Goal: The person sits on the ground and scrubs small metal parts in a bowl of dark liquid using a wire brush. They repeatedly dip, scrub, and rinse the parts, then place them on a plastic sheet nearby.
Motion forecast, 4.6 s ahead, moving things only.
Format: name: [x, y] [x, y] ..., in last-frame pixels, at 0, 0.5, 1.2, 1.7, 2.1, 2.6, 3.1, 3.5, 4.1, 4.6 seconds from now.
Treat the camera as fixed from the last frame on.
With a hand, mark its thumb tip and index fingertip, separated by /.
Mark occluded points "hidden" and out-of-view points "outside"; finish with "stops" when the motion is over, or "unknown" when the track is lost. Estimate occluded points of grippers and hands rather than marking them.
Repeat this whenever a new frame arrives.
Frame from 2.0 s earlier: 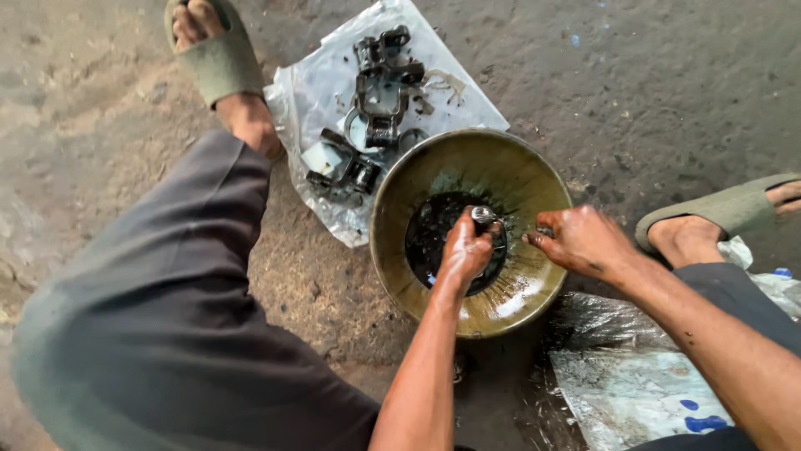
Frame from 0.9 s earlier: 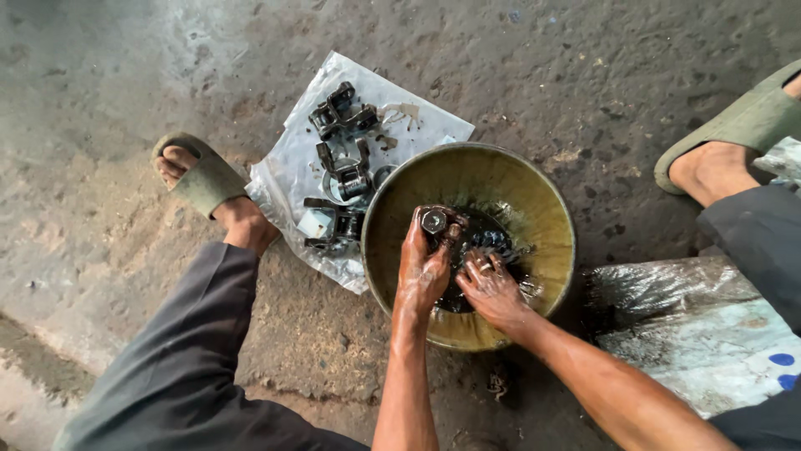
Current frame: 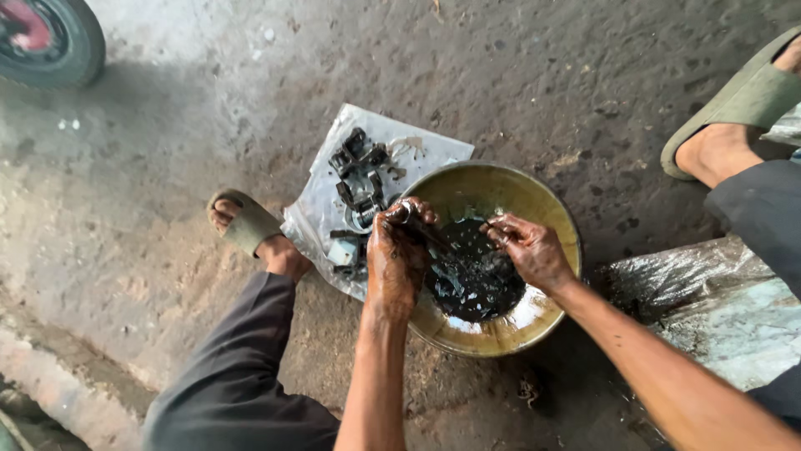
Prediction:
large threaded hex bolt: [422, 229] [429, 233] [456, 244] [450, 245] [454, 247] [442, 247] [448, 240] [457, 237] [463, 226] [454, 249]
bent metal wire pick: [491, 227] [499, 237] [497, 247] [498, 251] [497, 255] [501, 276] [511, 289] [528, 259] [524, 267] [497, 247]
left hand: [386, 208]/[415, 206] [393, 202]/[417, 207] [428, 208]/[451, 220] [421, 211]/[441, 218] [430, 214]/[448, 221] [426, 215]/[446, 224] [435, 215]/[454, 224] [441, 208]/[465, 219] [453, 215]/[470, 211] [431, 212]/[459, 219]
right hand: [502, 234]/[493, 230] [507, 248]/[507, 245] [500, 252]/[507, 251] [504, 256]/[510, 255] [503, 260]/[509, 258] [524, 243]/[494, 243] [507, 253]/[497, 244] [519, 248]/[508, 241] [520, 248]/[519, 244] [500, 285]/[503, 258]

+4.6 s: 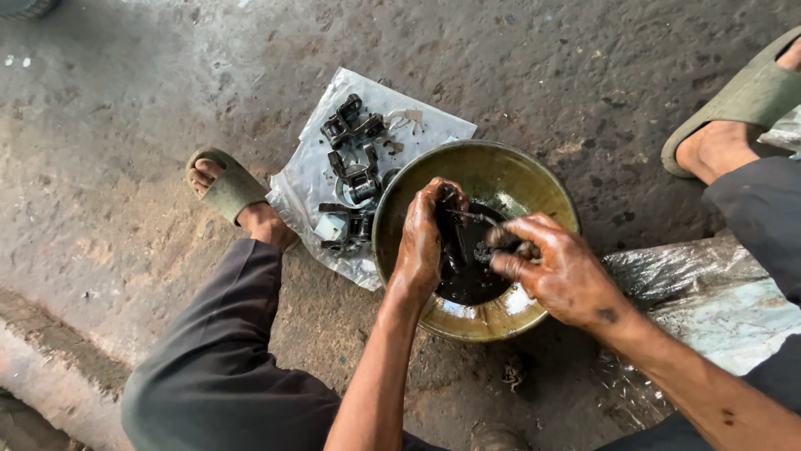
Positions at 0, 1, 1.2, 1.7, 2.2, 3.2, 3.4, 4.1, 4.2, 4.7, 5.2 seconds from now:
large threaded hex bolt: [449, 225] [451, 229] [454, 225] [453, 227] [456, 223] [451, 219] [461, 222] [496, 227] [500, 226] [499, 229] [493, 224]
bent metal wire pick: [494, 224] [498, 230] [496, 222] [498, 226] [496, 225] [582, 247] [578, 232] [556, 171] [550, 179] [549, 197] [547, 170]
left hand: [428, 185]/[456, 195] [425, 177]/[456, 198] [431, 173]/[460, 201] [426, 178]/[456, 198] [439, 180]/[464, 203] [411, 177]/[460, 205] [426, 180]/[476, 214] [468, 172]/[511, 235] [475, 172]/[512, 238] [474, 179]/[520, 231] [463, 171]/[514, 221]
right hand: [496, 263]/[499, 237] [520, 266]/[496, 219] [514, 263]/[498, 209] [519, 269]/[504, 218] [521, 260]/[508, 217] [588, 293]/[586, 255] [607, 262]/[594, 230] [608, 197]/[556, 170] [617, 208]/[539, 173] [554, 202]/[517, 194] [576, 197]/[534, 174]

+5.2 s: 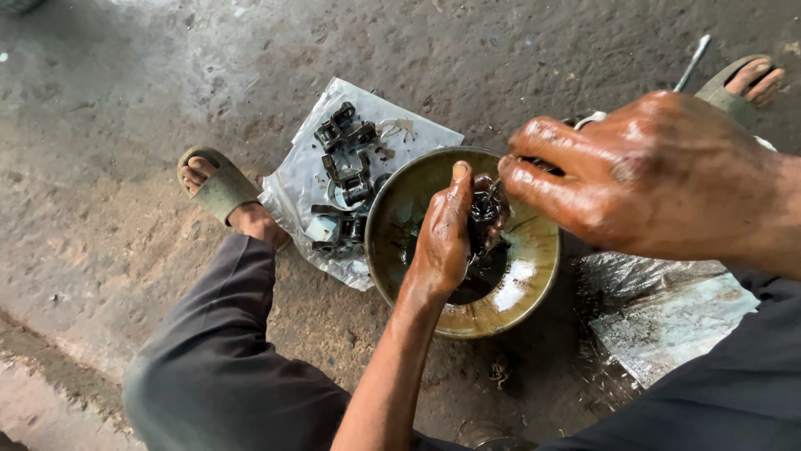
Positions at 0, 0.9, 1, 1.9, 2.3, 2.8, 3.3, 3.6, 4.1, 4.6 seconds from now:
large threaded hex bolt: [482, 215] [482, 210] [485, 212] [481, 227] [491, 266] [490, 247] [479, 300] [488, 282] [482, 278] [472, 268]
bent metal wire pick: [532, 163] [540, 148] [533, 156] [509, 187] [528, 136] [518, 225] [530, 242] [523, 224] [558, 175] [534, 212]
left hand: [456, 166]/[501, 213] [462, 163]/[495, 213] [466, 163]/[502, 207] [462, 184]/[478, 224] [482, 219]/[500, 203] [500, 243]/[495, 241] [520, 257]/[508, 275] [498, 234]/[514, 247] [517, 265]/[524, 237] [446, 199]/[495, 221]
right hand: [557, 186]/[520, 167] [542, 186]/[518, 165] [531, 184]/[496, 186] [509, 202]/[486, 169] [536, 155]/[506, 102] [527, 226]/[530, 195] [533, 236]/[526, 216] [536, 214]/[533, 190] [569, 170]/[592, 167] [548, 222]/[550, 204]

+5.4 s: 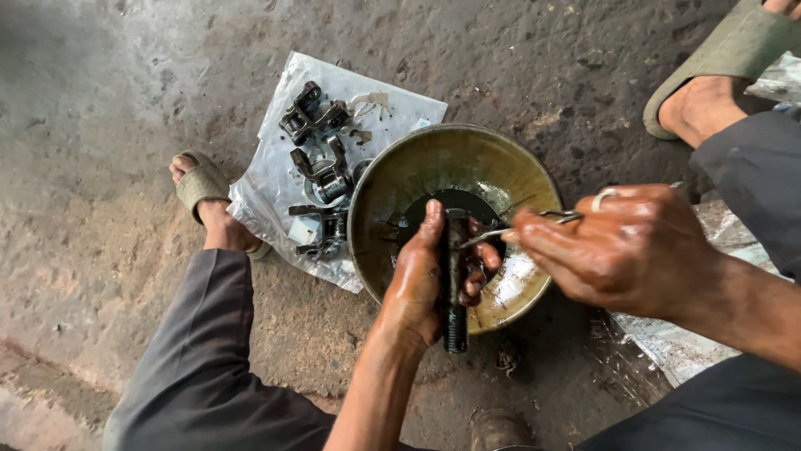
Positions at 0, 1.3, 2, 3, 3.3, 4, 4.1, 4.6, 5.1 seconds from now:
large threaded hex bolt: [456, 281] [454, 279] [448, 274] [453, 248] [455, 239] [446, 276] [445, 277] [403, 253] [405, 239]
bent metal wire pick: [519, 228] [517, 230] [508, 227] [513, 245] [499, 224] [498, 237] [495, 237] [476, 264] hidden
left hand: [427, 201]/[475, 228] [424, 200]/[473, 221] [415, 200]/[463, 216] [447, 208]/[446, 196] [460, 205]/[444, 185] [440, 199]/[460, 220] [438, 196]/[449, 215] [386, 199]/[411, 213] [374, 194]/[415, 196]
right hand: [530, 252]/[518, 231] [531, 250]/[529, 226] [519, 243]/[523, 223] [517, 247]/[517, 229] [527, 234]/[511, 211] [526, 237]/[515, 240] [518, 232]/[513, 231] [483, 263]/[485, 258] [466, 241]/[477, 212]

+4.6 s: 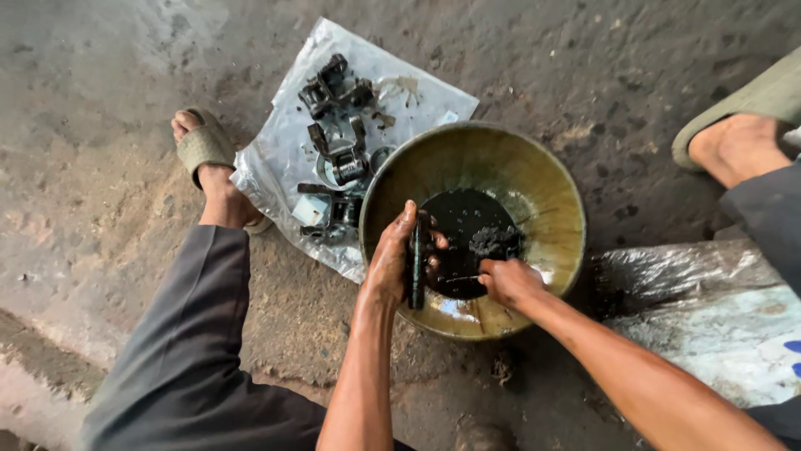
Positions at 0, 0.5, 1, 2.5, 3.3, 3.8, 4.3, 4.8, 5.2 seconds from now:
large threaded hex bolt: [417, 259] [420, 246] [421, 244] [486, 229] [489, 219] [489, 218] [489, 216] [491, 212] [475, 211]
dark steel wool scouring pad: [494, 242] [494, 242] [494, 239] [514, 203] [519, 201] [517, 199] [521, 196] [525, 188] [556, 151]
left hand: [407, 201]/[428, 219] [393, 193]/[436, 202] [411, 198]/[442, 186] [508, 252]/[498, 205] [504, 245]/[491, 197] [505, 242]/[493, 197] [503, 241]/[489, 194] [506, 236]/[490, 192] [499, 226]/[473, 181]
right hand: [481, 277]/[482, 272] [465, 253]/[479, 225] [502, 218]/[485, 212] [509, 215]/[513, 187] [525, 216]/[524, 189] [524, 214]/[524, 184] [533, 209]/[533, 183] [540, 198]/[539, 175] [532, 176]/[545, 142]

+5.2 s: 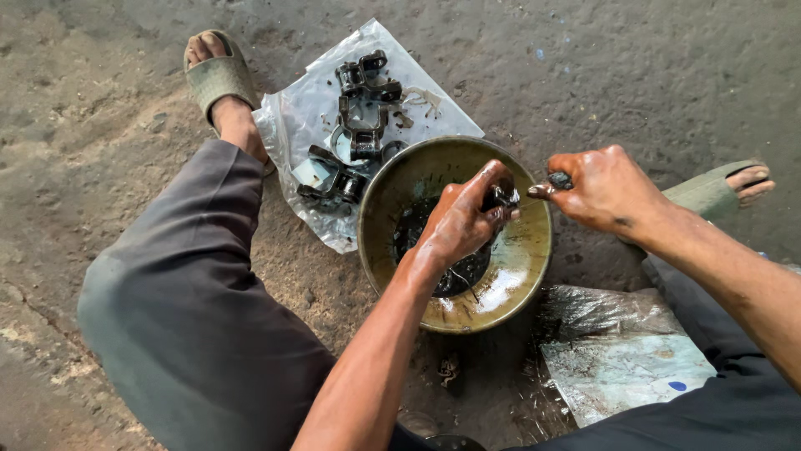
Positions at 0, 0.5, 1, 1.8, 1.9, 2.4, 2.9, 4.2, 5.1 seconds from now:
large threaded hex bolt: [503, 198] [504, 213] [500, 213] [506, 221] [507, 221] [506, 221] [508, 221] [472, 221] [461, 205]
dark steel wool scouring pad: [559, 180] [583, 159] [558, 143] [525, 167] [528, 165] [539, 149] [557, 138] [474, 226] [480, 239]
left hand: [519, 214]/[510, 174] [483, 160]/[472, 163] [479, 169]/[475, 159] [486, 175]/[482, 172] [486, 177]/[480, 173] [487, 176]/[483, 173] [485, 176]/[481, 173] [461, 179]/[455, 175] [442, 159]/[434, 159]
right hand: [542, 191]/[554, 171] [559, 181]/[561, 162] [549, 174]/[531, 164] [502, 110]/[510, 163] [504, 104]/[511, 158] [523, 82]/[533, 138] [560, 58]/[553, 117] [463, 232]/[473, 219] [511, 266]/[503, 255]

